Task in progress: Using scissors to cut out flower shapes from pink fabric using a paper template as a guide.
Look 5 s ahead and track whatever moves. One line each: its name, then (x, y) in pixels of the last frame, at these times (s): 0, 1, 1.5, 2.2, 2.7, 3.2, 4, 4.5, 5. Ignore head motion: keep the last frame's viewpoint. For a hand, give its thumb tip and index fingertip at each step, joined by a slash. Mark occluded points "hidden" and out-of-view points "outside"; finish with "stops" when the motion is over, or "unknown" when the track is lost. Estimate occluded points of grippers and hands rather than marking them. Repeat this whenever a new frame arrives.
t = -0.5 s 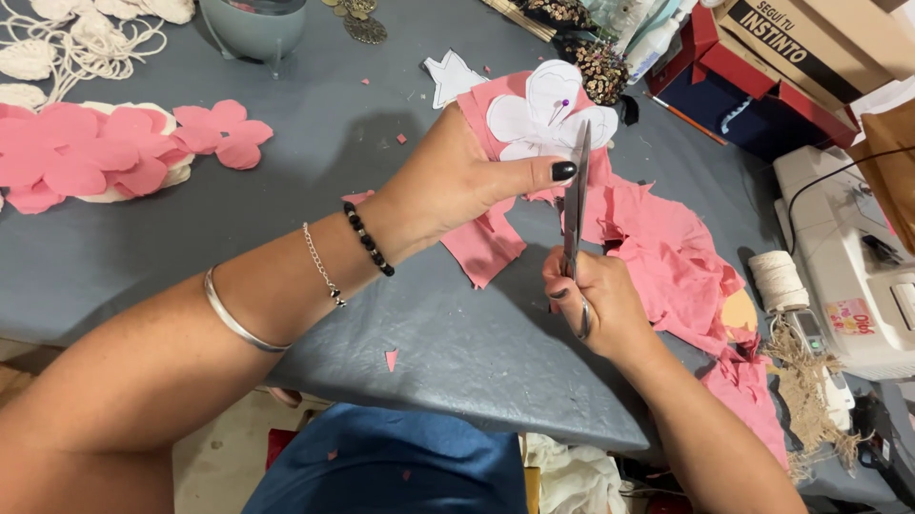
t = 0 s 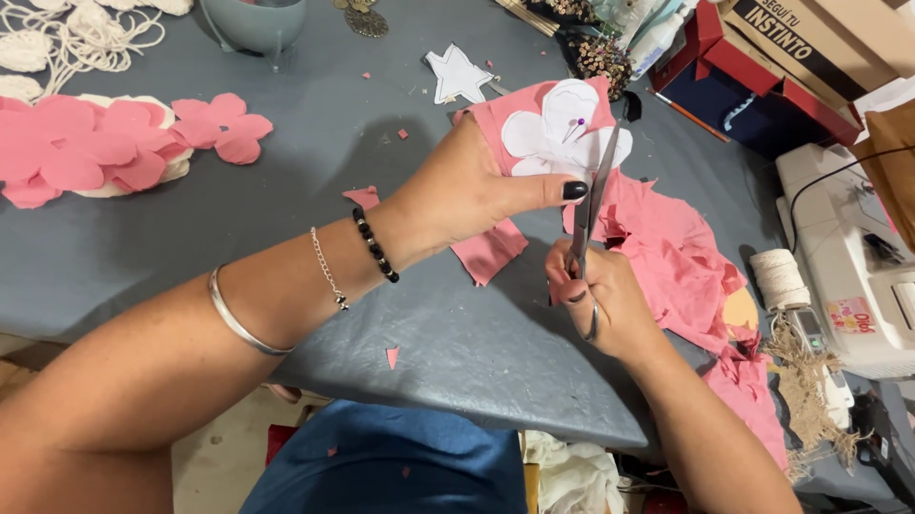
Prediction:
metal scissors: (588, 221) (584, 226) (593, 226) (582, 228) (572, 216) (567, 219) (567, 220) (570, 216) (650, 214)
pink fabric piece with pinned white flower template: (555, 131) (557, 128) (564, 146) (551, 195) (551, 201) (552, 200) (541, 190) (540, 185) (540, 243)
left hand: (583, 183)/(587, 139) (578, 183)/(578, 154) (574, 161)/(570, 121) (584, 189)/(575, 176) (581, 175)/(572, 168) (584, 173)/(571, 168) (574, 164)/(566, 154) (564, 155)/(564, 146) (577, 255)/(587, 187)
right hand: (579, 285)/(564, 292) (576, 277)/(566, 288) (581, 287)/(572, 289) (572, 288)/(566, 294) (570, 276)/(537, 297) (561, 275)/(536, 295) (546, 265)/(549, 285) (547, 266)/(547, 287) (558, 262)/(560, 232)

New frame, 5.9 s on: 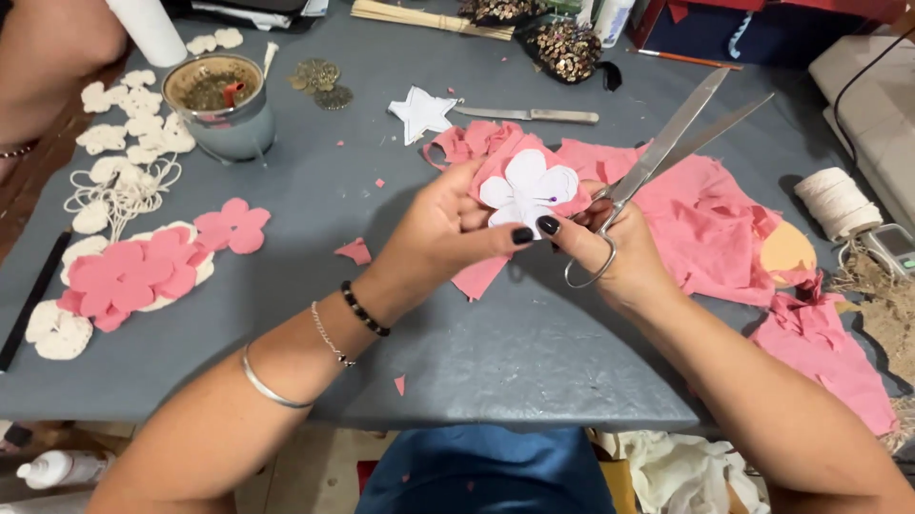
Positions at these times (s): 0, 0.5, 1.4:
left hand: (535, 234)/(526, 163) (508, 223)/(508, 168) (509, 225)/(533, 187)

